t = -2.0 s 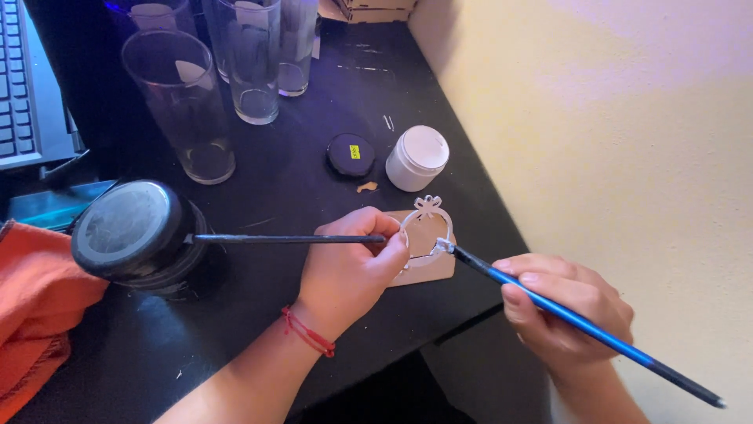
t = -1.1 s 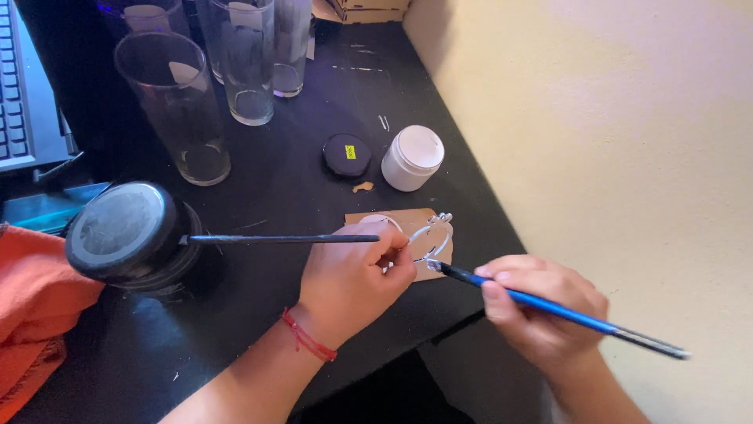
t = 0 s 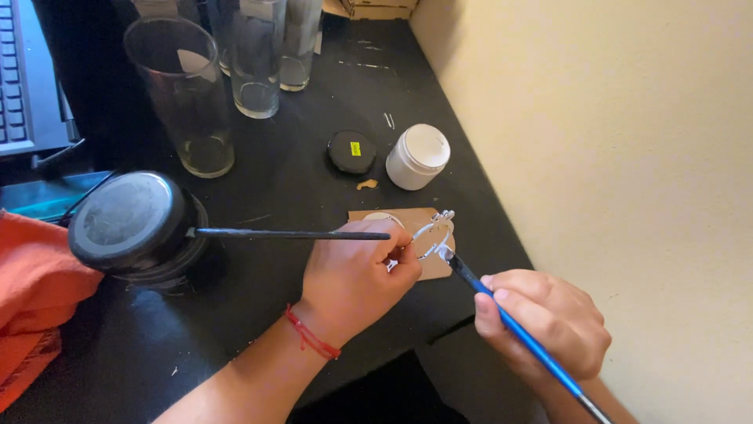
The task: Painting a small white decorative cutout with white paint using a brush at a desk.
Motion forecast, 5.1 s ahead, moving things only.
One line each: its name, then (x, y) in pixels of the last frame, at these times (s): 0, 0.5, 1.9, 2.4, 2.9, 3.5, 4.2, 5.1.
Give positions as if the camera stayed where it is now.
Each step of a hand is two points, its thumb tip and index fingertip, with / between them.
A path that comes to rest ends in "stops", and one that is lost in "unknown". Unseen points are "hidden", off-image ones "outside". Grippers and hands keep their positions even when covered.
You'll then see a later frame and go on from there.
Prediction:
blue-handled flat paintbrush: (526, 339) (513, 342) (601, 349) (563, 357) (560, 358) (499, 339) (523, 340) (524, 341)
white ring cutout with bow: (431, 237) (432, 237) (443, 228) (441, 230) (438, 219) (449, 232) stops
left hand: (402, 249)/(395, 264) (403, 246)/(396, 264) (409, 231)/(409, 233) (409, 233)/(406, 235) (407, 228)/(408, 233) (419, 243)/(414, 251) stops
right hand: (474, 299)/(491, 300) (462, 301)/(480, 298) (550, 318)/(574, 312) (526, 325)/(544, 324) (523, 329)/(543, 325) (469, 303)/(485, 306) (494, 300)/(501, 307) (491, 299)/(495, 310)

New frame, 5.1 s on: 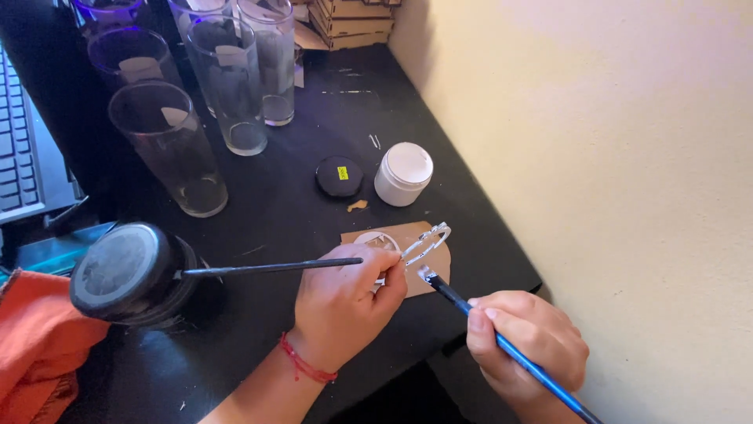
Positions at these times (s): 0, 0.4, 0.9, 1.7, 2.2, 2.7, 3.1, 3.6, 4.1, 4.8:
blue-handled flat paintbrush: (509, 350) (505, 346) (511, 345) (528, 346) (533, 347) (540, 341) (538, 350) (540, 348) (546, 349) (557, 356)
white ring cutout with bow: (425, 245) (420, 243) (420, 241) (423, 243) (428, 251) (434, 258) (431, 253) (430, 253) (428, 252) (422, 249)
left hand: (399, 258)/(393, 269) (394, 257)/(394, 269) (393, 256)/(393, 267) (396, 257)/(394, 267) (397, 261)/(394, 278) (404, 267)/(390, 295) (399, 265)/(398, 279) (399, 265)/(396, 280) (399, 264)/(396, 276) (397, 259)/(394, 268)
right hand: (474, 310)/(479, 320) (465, 304)/(471, 314) (475, 306)/(482, 315) (484, 310)/(495, 310) (492, 302)/(499, 311) (480, 294)/(488, 305) (477, 306)/(483, 312) (478, 304)/(486, 313) (489, 308)/(495, 317) (517, 324)/(525, 328)

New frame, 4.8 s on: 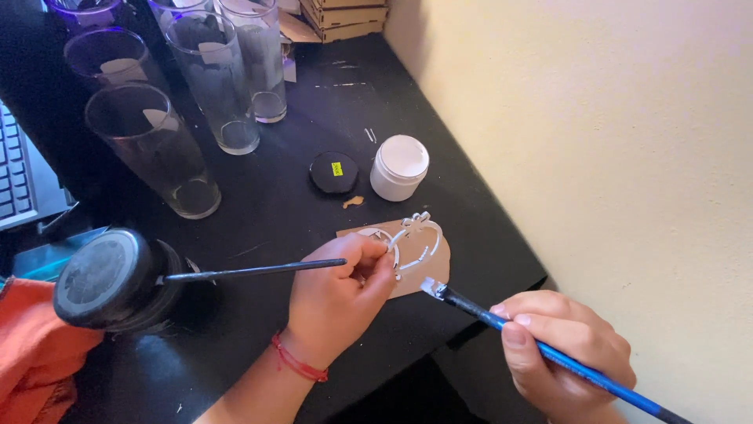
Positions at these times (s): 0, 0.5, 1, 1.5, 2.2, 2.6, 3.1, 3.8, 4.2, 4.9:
blue-handled flat paintbrush: (554, 356) (568, 351) (577, 348) (577, 351) (573, 354) (556, 355) (537, 357) (560, 344) (597, 334) (651, 342)
white ring cutout with bow: (415, 245) (420, 250) (406, 236) (407, 233) (403, 231) (411, 236) (421, 249) (415, 242) (415, 240) (434, 256)
left hand: (389, 256)/(387, 265) (392, 261)/(388, 269) (381, 243)/(383, 252) (377, 239)/(382, 245) (374, 237)/(378, 243) (382, 243)/(385, 250) (392, 260)/(392, 264) (385, 247)/(388, 257) (386, 246)/(390, 253) (407, 247)/(411, 246)
right hand: (512, 322)/(521, 326) (519, 314)/(528, 318) (547, 325)/(555, 319) (535, 326)/(543, 321) (529, 326)/(541, 322) (499, 328)/(512, 321) (504, 334)/(512, 328) (527, 321)/(541, 315) (586, 335)/(599, 320) (658, 353)/(657, 337)

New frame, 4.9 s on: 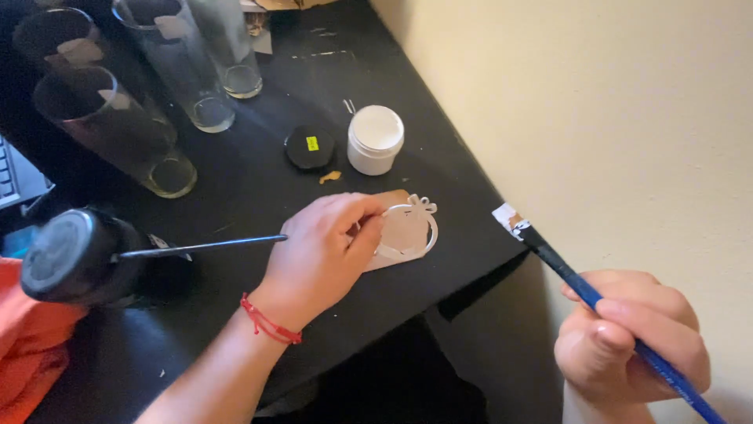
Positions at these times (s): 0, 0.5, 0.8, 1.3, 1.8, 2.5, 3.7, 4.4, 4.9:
blue-handled flat paintbrush: (612, 318) (650, 314) (594, 311) (533, 366) (559, 372) (616, 309) (485, 60) (510, 211) (502, 211)
white ring cutout with bow: (406, 231) (458, 238) (465, 294) (439, 358) (418, 409) (385, 362) (358, 278) (355, 275) (352, 279)
left hand: (378, 222)/(383, 220) (420, 219)/(443, 222) (433, 270)/(447, 275) (406, 341)/(423, 341) (394, 363)/(403, 357) (364, 327)/(370, 335) (331, 253)/(342, 248) (324, 255)/(339, 255) (327, 253)/(337, 257)
right hand: (614, 329)/(621, 313) (646, 327)/(646, 313) (548, 313)/(565, 298) (475, 366)/(495, 348) (503, 358)/(507, 340) (665, 312)/(638, 299) (443, 67)/(446, 93) (467, 214)/(454, 220) (463, 211)/(456, 215)

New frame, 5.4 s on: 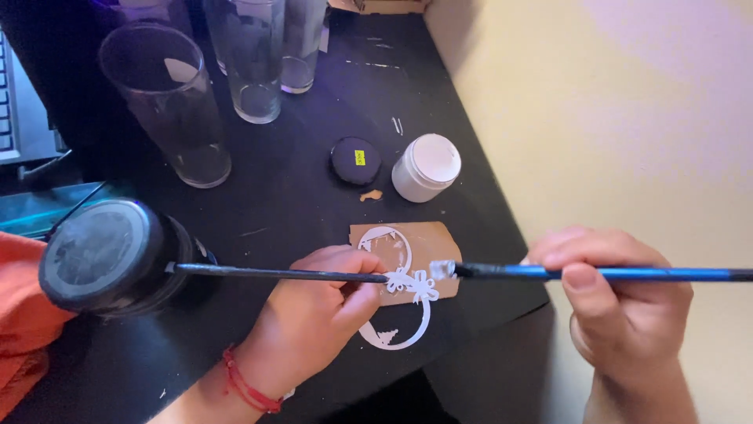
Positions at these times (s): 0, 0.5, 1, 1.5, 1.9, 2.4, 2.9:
blue-handled flat paintbrush: (606, 273) (615, 292) (605, 296) (606, 308) (617, 285) (609, 343) (558, 381)
right hand: (557, 266)/(540, 268) (572, 284)/(555, 286) (565, 287)/(545, 286) (583, 301)/(559, 294) (581, 280)/(562, 283) (586, 337)/(561, 326) (496, 374)/(493, 346)

